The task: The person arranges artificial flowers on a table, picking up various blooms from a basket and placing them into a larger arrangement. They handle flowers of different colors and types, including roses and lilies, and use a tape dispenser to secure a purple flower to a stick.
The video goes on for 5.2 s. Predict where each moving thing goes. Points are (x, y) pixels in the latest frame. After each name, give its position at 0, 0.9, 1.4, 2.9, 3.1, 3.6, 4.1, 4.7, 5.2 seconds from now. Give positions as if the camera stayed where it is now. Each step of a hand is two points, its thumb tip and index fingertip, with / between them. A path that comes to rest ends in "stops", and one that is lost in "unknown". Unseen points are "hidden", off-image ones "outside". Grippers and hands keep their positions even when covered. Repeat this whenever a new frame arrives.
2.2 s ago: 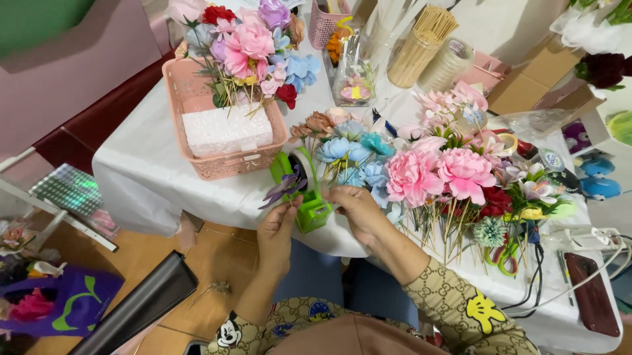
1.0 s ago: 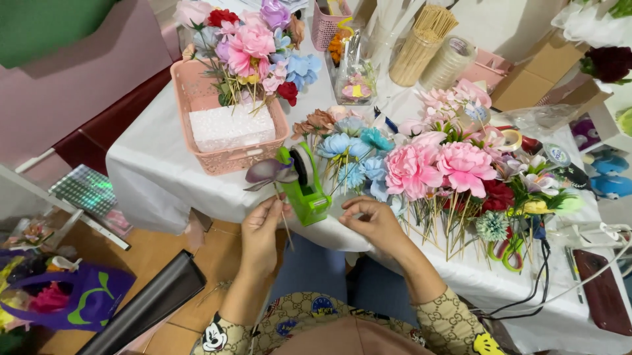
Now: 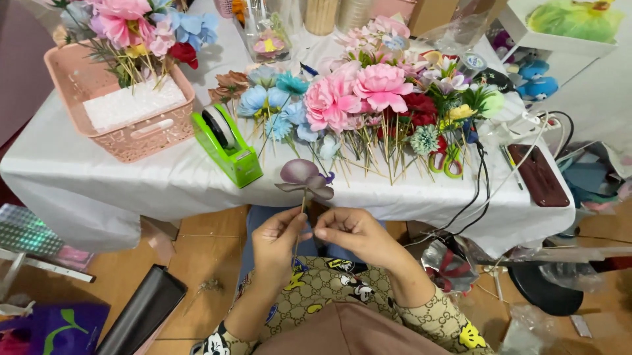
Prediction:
purple artificial orchid on a wooden stick: (304, 184) (315, 192) (322, 199) (340, 208) (342, 209) (314, 194) (298, 175) (294, 173) (302, 175)
left hand: (304, 216)/(303, 208) (312, 224)/(314, 219) (315, 235)/(320, 229) (316, 233)/(322, 235) (318, 237)/(321, 223) (314, 225)/(315, 214) (309, 215)/(301, 200) (320, 214)/(302, 197) (304, 211)/(304, 198)
right hand: (318, 233)/(314, 231) (317, 219)/(318, 216) (321, 225)/(310, 222) (322, 232)/(316, 204) (319, 227)/(318, 205) (328, 213)/(317, 204) (311, 232)/(304, 228) (314, 227)/(309, 224) (315, 228)/(313, 223)

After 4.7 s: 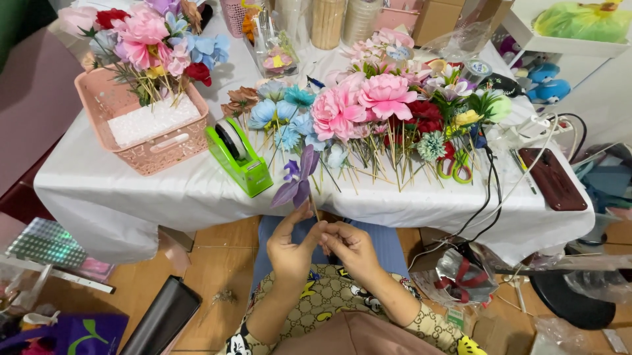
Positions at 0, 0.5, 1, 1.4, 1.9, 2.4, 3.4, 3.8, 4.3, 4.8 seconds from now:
purple artificial orchid on a wooden stick: (300, 182) (307, 184) (307, 205) (307, 198) (313, 202) (326, 220) (329, 207) (323, 195) (331, 212) (319, 221)
left hand: (326, 222)/(308, 206) (310, 219)/(310, 206) (314, 224)/(316, 234) (314, 225)/(315, 215) (314, 228)/(322, 221) (322, 238)/(329, 239) (337, 225)/(340, 214) (323, 220)/(334, 224) (323, 231)/(328, 231) (316, 241)/(313, 253)
right hand: (321, 234)/(316, 232) (322, 235)/(320, 231) (319, 233)/(327, 239) (319, 235)/(328, 240) (325, 255)/(313, 254) (324, 258)/(320, 257) (335, 237)/(338, 243) (328, 242)/(325, 228) (326, 247)/(323, 247) (332, 247)/(323, 242)

